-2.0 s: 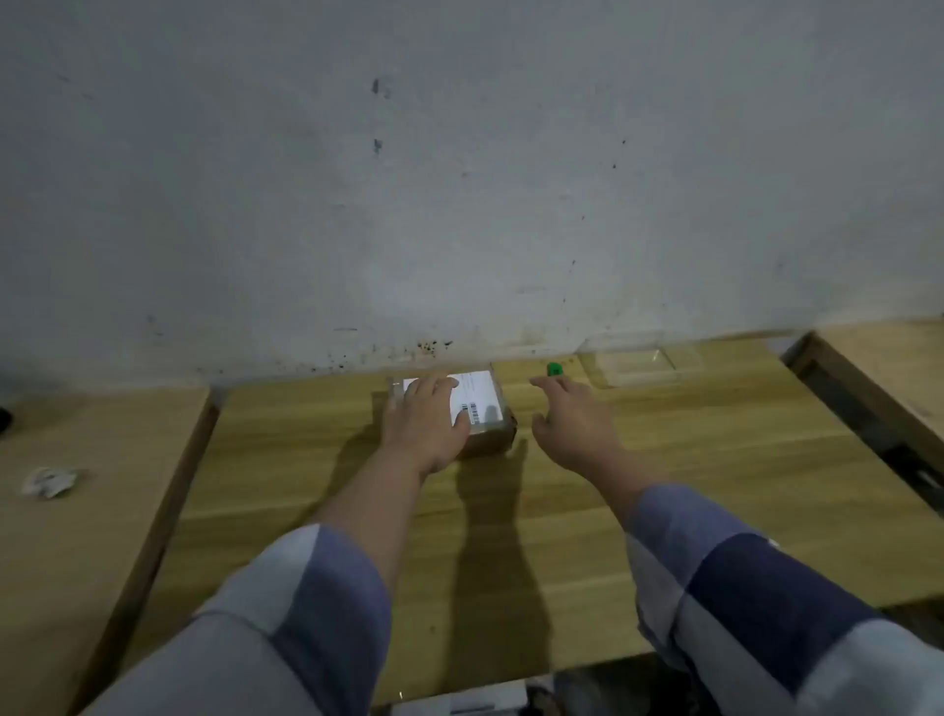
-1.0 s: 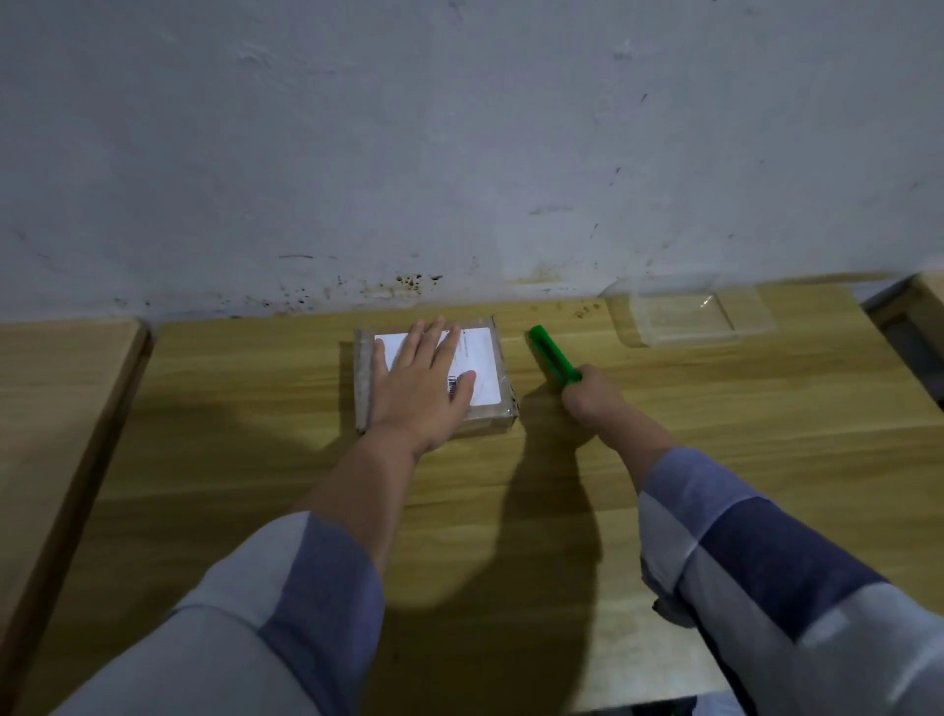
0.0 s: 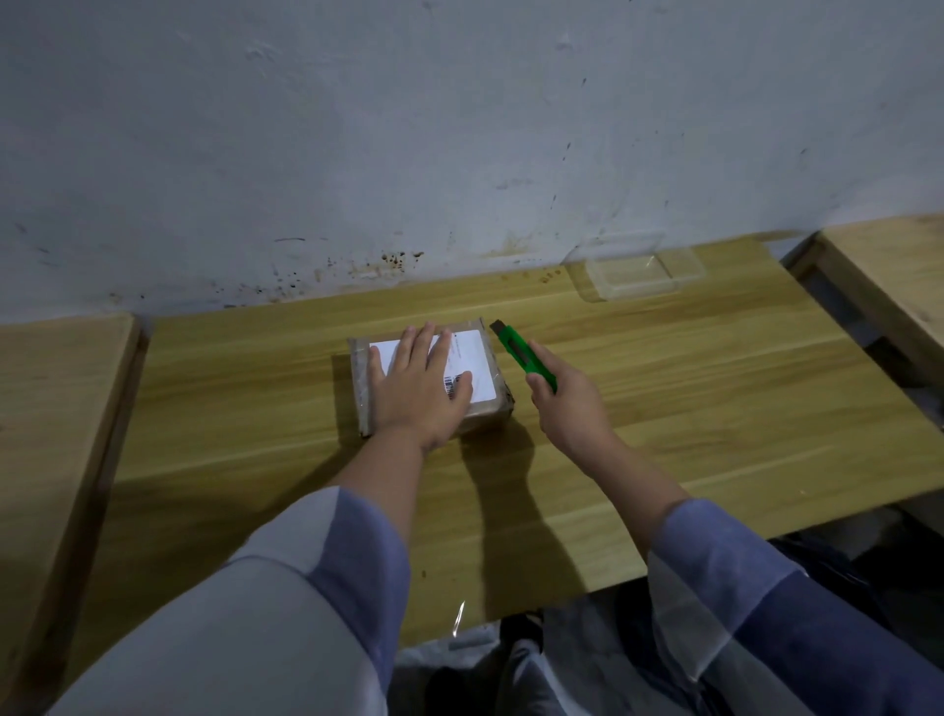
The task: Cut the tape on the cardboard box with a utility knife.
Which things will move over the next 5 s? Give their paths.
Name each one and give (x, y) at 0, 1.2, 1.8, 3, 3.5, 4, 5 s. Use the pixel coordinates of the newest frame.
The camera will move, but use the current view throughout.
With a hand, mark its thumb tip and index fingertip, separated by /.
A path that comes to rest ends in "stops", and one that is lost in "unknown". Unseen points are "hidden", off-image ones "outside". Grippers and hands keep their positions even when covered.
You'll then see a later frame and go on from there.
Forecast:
cardboard box with white label: (431, 378) (428, 378) (430, 378) (431, 378) (423, 355) (419, 356) (433, 377)
green utility knife: (527, 359) (510, 358) (524, 380) (534, 377) (507, 330) (499, 287) (519, 381)
left hand: (464, 367)/(444, 324) (464, 367)/(442, 323) (464, 367)/(443, 323) (468, 368)/(445, 322) (464, 347)/(439, 299) (449, 344)/(407, 306) (482, 446)/(461, 358)
right hand: (533, 371)/(533, 333) (519, 375)/(510, 334) (538, 394)/(522, 356) (529, 389)/(522, 388) (493, 350)/(503, 340) (494, 304)/(493, 302) (521, 385)/(526, 351)

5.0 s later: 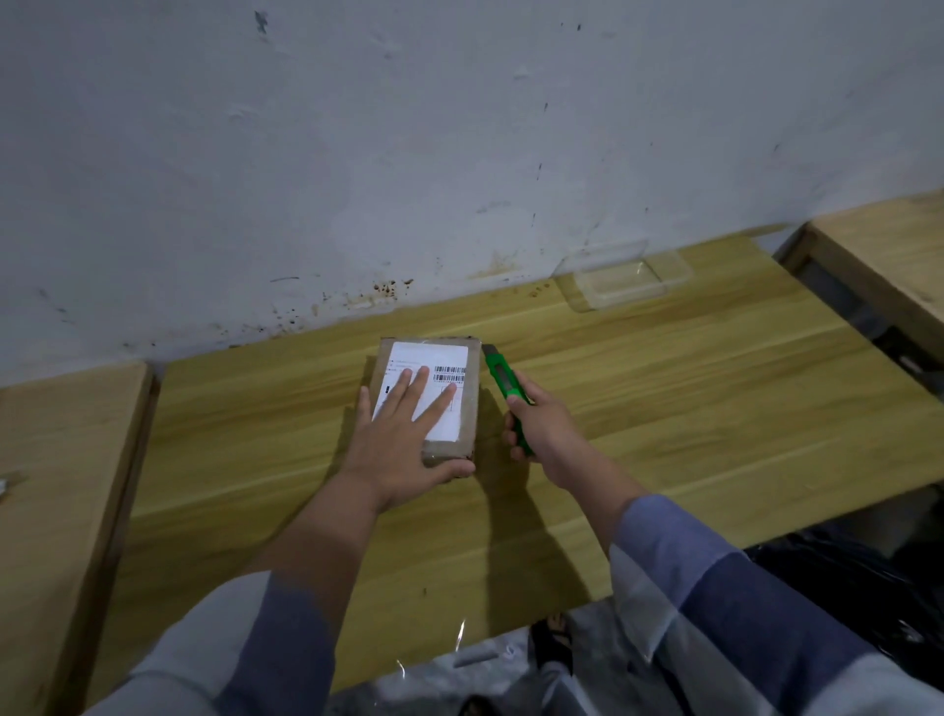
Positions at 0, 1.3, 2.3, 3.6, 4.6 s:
green utility knife: (510, 396) (502, 388) (509, 409) (552, 450) (442, 413)
left hand: (475, 463)/(451, 378) (472, 445)/(450, 374) (474, 442)/(449, 372) (487, 431)/(454, 365) (424, 438)/(393, 374)
right hand: (511, 400)/(515, 366) (505, 392)/(507, 362) (516, 415)/(509, 383) (562, 456)/(552, 425) (464, 404)/(448, 392)

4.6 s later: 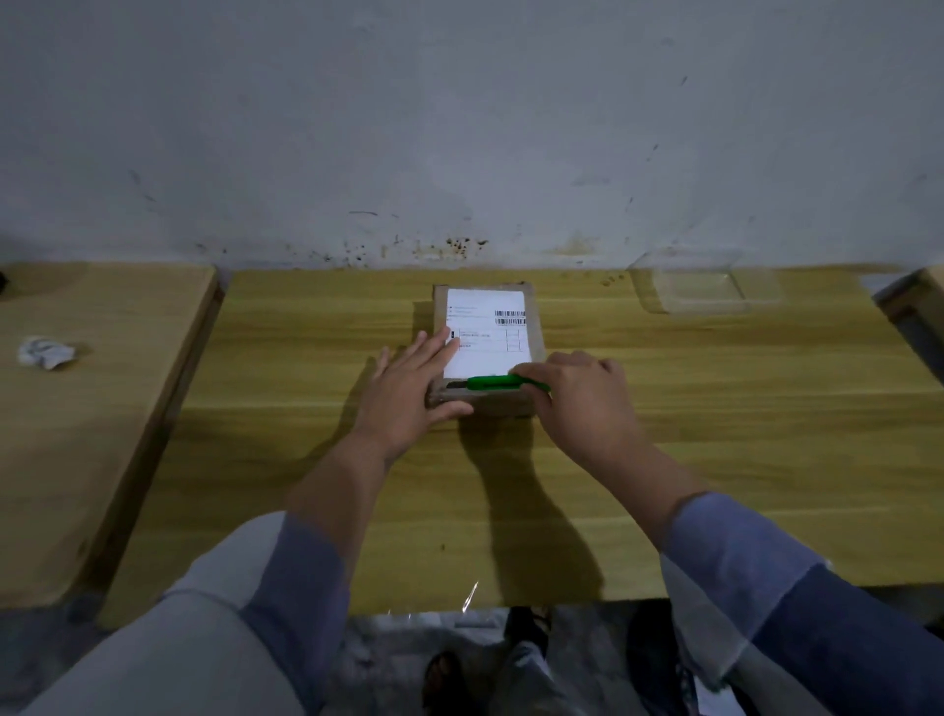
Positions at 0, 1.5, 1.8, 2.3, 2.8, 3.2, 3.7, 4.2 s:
green utility knife: (500, 382) (517, 380) (532, 382) (604, 382) (617, 376) (574, 368) (564, 355) (568, 360)
left hand: (474, 403)/(455, 332) (494, 400)/(473, 313) (499, 398)/(485, 322) (504, 399)/(485, 321) (559, 358)/(505, 300) (536, 357)/(500, 300) stops
right hand: (526, 378)/(510, 362) (556, 373)/(531, 359) (572, 375)/(542, 361) (640, 382)/(617, 367) (629, 387)/(625, 374) (581, 372)/(579, 354) (572, 362)/(574, 335) (578, 366)/(578, 338)

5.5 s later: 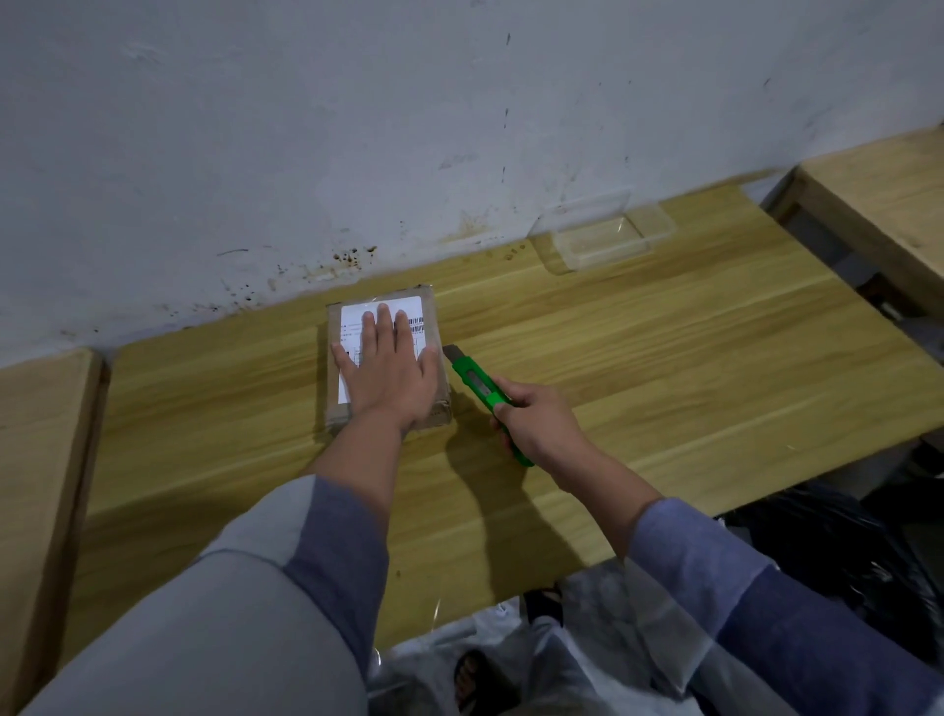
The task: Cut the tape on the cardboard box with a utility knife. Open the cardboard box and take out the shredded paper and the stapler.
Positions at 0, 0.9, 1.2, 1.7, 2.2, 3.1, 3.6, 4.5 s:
cardboard box with white label: (385, 359) (386, 360) (387, 359) (385, 361) (385, 355) (395, 355) (400, 366) (405, 371)
green utility knife: (487, 396) (490, 450) (521, 430) (517, 327) (498, 275) (486, 293) stops
left hand: (426, 343)/(397, 309) (428, 343)/(397, 309) (429, 343)/(398, 310) (454, 353)/(397, 308) (447, 350)/(395, 306) (404, 401)/(314, 345) (393, 415)/(331, 368) (397, 423)/(334, 377)
right hand: (500, 402)/(490, 367) (510, 455)/(497, 414) (531, 410)/(524, 403) (518, 341)/(528, 319) (501, 295)/(515, 286) (469, 352)/(467, 330) (452, 395)/(446, 362) (422, 406)/(402, 389)

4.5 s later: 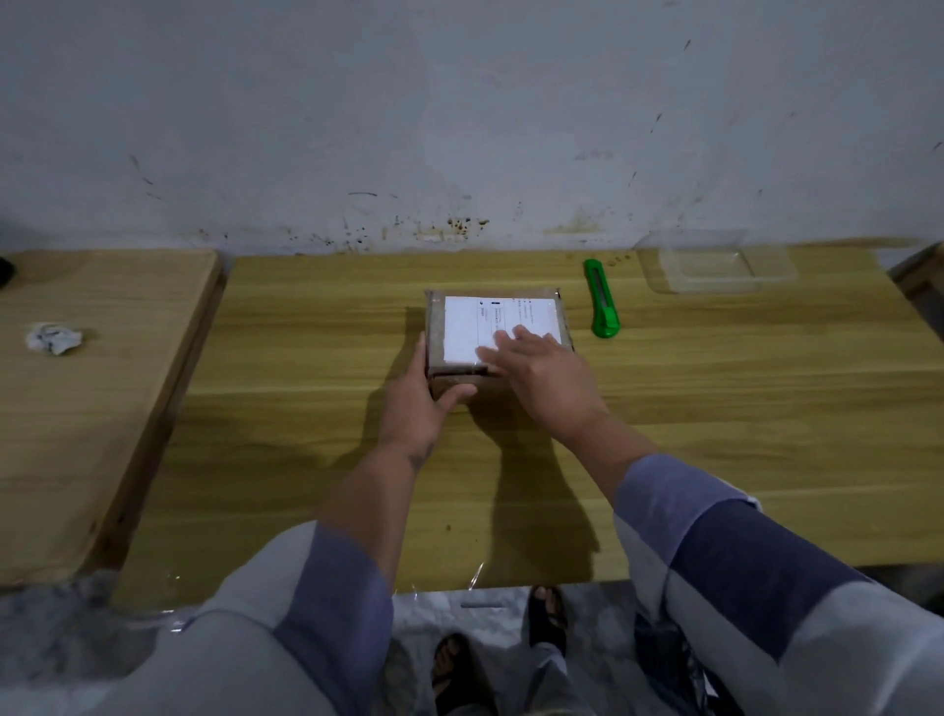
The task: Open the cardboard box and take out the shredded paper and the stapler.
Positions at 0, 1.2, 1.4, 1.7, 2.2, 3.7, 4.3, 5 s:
cardboard box with white label: (497, 340) (500, 326) (498, 315) stops
bunch of white shredded paper: hidden (494, 332) (494, 332) (494, 332) (494, 332) (499, 342) (563, 266) (734, 398)
left hand: (477, 386)/(429, 329) (446, 284)/(416, 230) (426, 248)/(414, 199) (417, 230)/(397, 181) (448, 214)/(430, 156) (482, 362)/(480, 312) (548, 293)/(565, 226) (696, 407)/(727, 354)
right hand: (504, 377)/(490, 356) (562, 262)/(589, 222) (564, 220)/(572, 188) (572, 226)/(581, 166) (558, 220)/(554, 173) (501, 353)/(502, 302) (562, 298)/(581, 224) (726, 424)/(745, 378)

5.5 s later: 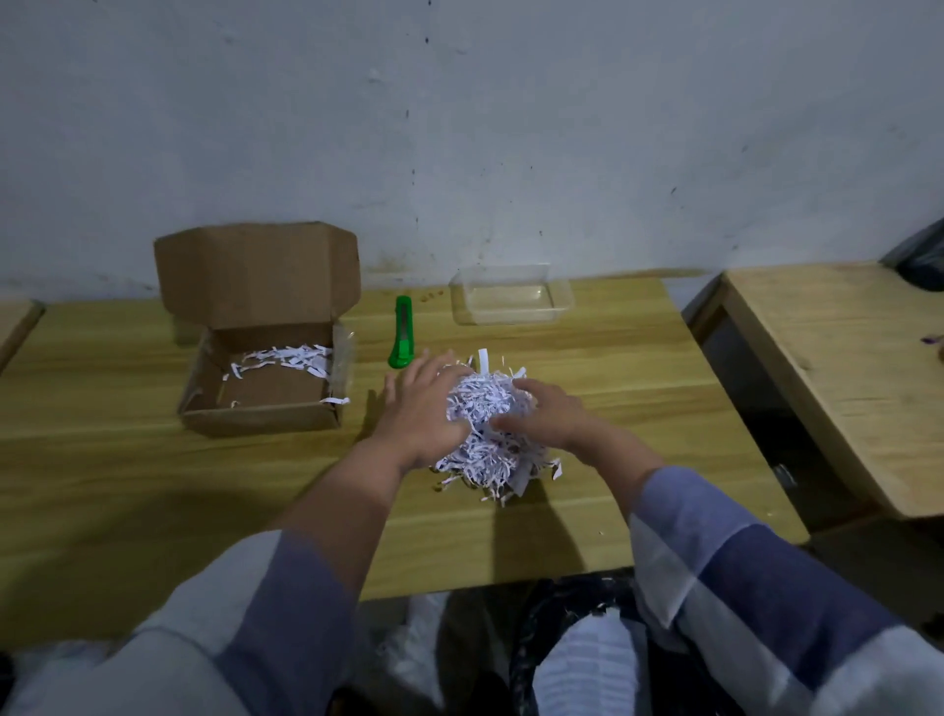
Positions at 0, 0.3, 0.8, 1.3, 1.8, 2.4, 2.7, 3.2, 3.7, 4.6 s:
small mint-green stapler: hidden hidden (481, 390) (481, 390) (481, 390) (481, 390) (471, 386) (502, 340) (476, 356) (474, 364)
left hand: (464, 417)/(472, 360) (491, 418)/(476, 405) (441, 421)/(443, 406) (486, 422)/(487, 410) (481, 426)/(485, 415) (484, 429)/(486, 409) (482, 439)/(485, 410) (499, 421)/(489, 405) (497, 377)/(478, 365) (488, 386)/(468, 365)
right hand: (491, 419)/(514, 381) (492, 416)/(491, 406) (558, 400)/(546, 397) (509, 400)/(500, 400) (564, 382)/(542, 364) (495, 374)/(487, 375) (472, 401)/(481, 398) (498, 350)/(508, 319) (496, 356)/(486, 357) (485, 302)/(489, 308)

